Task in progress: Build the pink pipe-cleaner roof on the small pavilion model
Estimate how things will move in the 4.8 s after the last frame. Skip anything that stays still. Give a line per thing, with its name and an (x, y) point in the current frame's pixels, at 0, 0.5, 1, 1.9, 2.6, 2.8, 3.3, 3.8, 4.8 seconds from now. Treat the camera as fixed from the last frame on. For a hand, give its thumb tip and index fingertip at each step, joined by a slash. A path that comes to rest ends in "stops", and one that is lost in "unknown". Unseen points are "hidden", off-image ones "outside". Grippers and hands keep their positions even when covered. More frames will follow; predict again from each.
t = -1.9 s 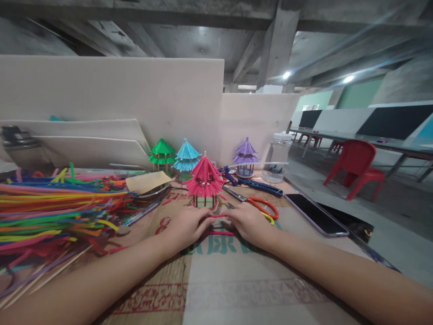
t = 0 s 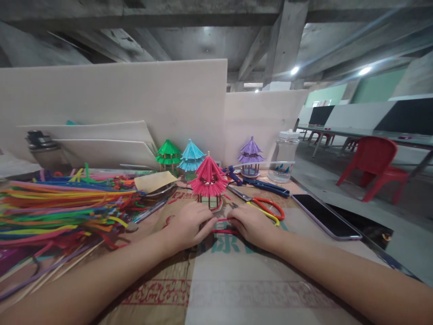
pink-roofed pavilion model: (209, 181) (209, 184) (207, 190) (205, 188) (198, 185) (200, 186) (196, 183) (196, 184) (195, 180)
blue hot glue gun: (234, 175) (234, 175) (234, 175) (234, 175) (229, 172) (229, 170) (243, 155) (242, 160) (237, 169)
short pink pipe cleaner: (222, 219) (223, 222) (225, 200) (236, 194) (236, 219) stops
left hand: (214, 217)/(208, 225) (212, 155)/(210, 158) (210, 154)/(208, 160) (209, 154)/(206, 161) (199, 152)/(199, 159) (201, 153)/(201, 161) (196, 150)/(196, 157) (196, 151)/(196, 158) (194, 147)/(195, 153)
right hand: (230, 219)/(229, 223) (229, 222)/(231, 227) (229, 203)/(234, 211) (232, 185)/(241, 193) (228, 179)/(230, 175) (226, 176)/(228, 175) (231, 163)/(231, 162) (228, 166)/(233, 174) (225, 177)/(232, 175)

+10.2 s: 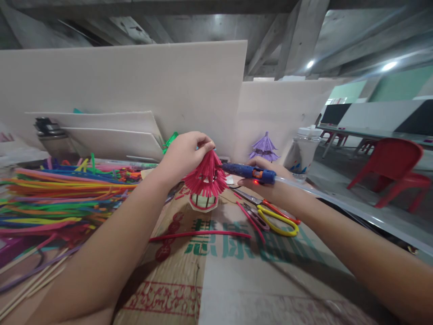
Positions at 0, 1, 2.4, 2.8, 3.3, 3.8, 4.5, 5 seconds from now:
right hand: (239, 181)/(245, 174) (240, 180)/(247, 173) (240, 183)/(247, 171) (239, 181)/(246, 172) (239, 182)/(245, 173) (239, 183)/(244, 173) (239, 181)/(246, 172) (242, 171)/(244, 173)

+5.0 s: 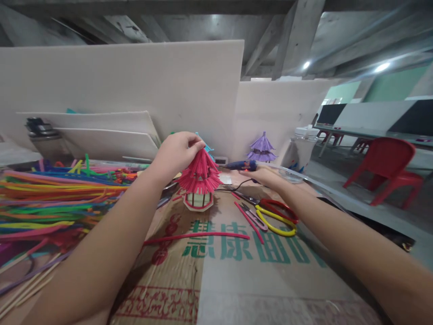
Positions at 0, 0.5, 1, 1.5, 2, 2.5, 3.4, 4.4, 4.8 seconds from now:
pink-roofed pavilion model: (200, 180) (200, 180) (203, 182) (206, 182) (212, 186) stops
blue hot glue gun: (243, 166) (231, 171) (241, 170) stops
short pink pipe cleaner: (249, 221) (249, 221) (248, 219) (241, 173) (237, 176) (238, 198) (231, 191) (230, 188) (231, 186)
left hand: (203, 143)/(202, 150) (203, 144)/(203, 150) (206, 145)/(207, 151) (211, 147)/(210, 154) (217, 150)/(215, 157) (219, 151)/(218, 158) (217, 151)/(215, 158) (220, 151)/(217, 158) (221, 157)/(218, 159)
right hand: (239, 171)/(242, 173) (234, 178)/(236, 178) (238, 202)/(245, 205) (246, 180)/(247, 183) (230, 170)/(233, 179) (226, 178)/(229, 184) (224, 181)/(234, 192) (219, 191)/(225, 194) (220, 188)/(226, 193)

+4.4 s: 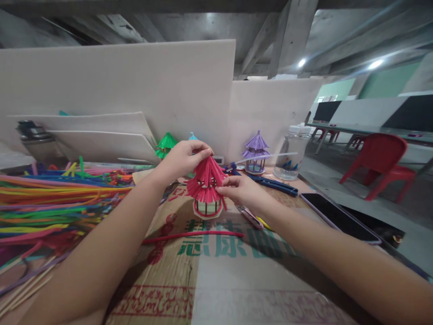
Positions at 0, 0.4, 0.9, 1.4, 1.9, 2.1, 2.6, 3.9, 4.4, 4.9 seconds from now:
yellow-handled scissors: (262, 221) (262, 221) (262, 221) (262, 221) (262, 221) (262, 221) (262, 221) (258, 209) (267, 206) (280, 203)
left hand: (213, 151)/(211, 158) (214, 156)/(212, 159) (216, 168)/(215, 157) (213, 173)/(216, 153) (219, 171)/(218, 155) (217, 170)/(218, 155) (213, 156)/(217, 153) (199, 207)/(200, 198) (196, 198)/(197, 191) (193, 198)/(193, 190)
right hand: (213, 190)/(220, 192) (214, 187)/(220, 192) (216, 186)/(223, 190) (217, 187)/(223, 194) (222, 179)/(227, 185) (221, 180)/(226, 187) (232, 176)/(235, 181) (257, 209)/(252, 204) unknown

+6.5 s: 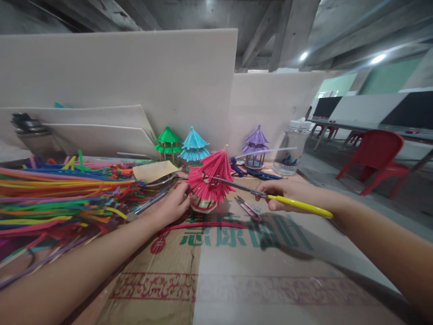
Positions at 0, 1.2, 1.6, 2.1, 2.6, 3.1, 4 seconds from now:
yellow-handled scissors: (272, 197) (275, 197) (272, 197) (250, 200) (274, 210) stops
short pink pipe cleaner: hidden (189, 286) (189, 286) (189, 286) (182, 273) hidden hidden
right hand: (263, 207)/(260, 203) (268, 212)/(262, 203) (264, 203)/(263, 193) (246, 208)/(240, 205) (193, 262)/(192, 262) (228, 179)/(233, 187) (232, 180)/(232, 188)

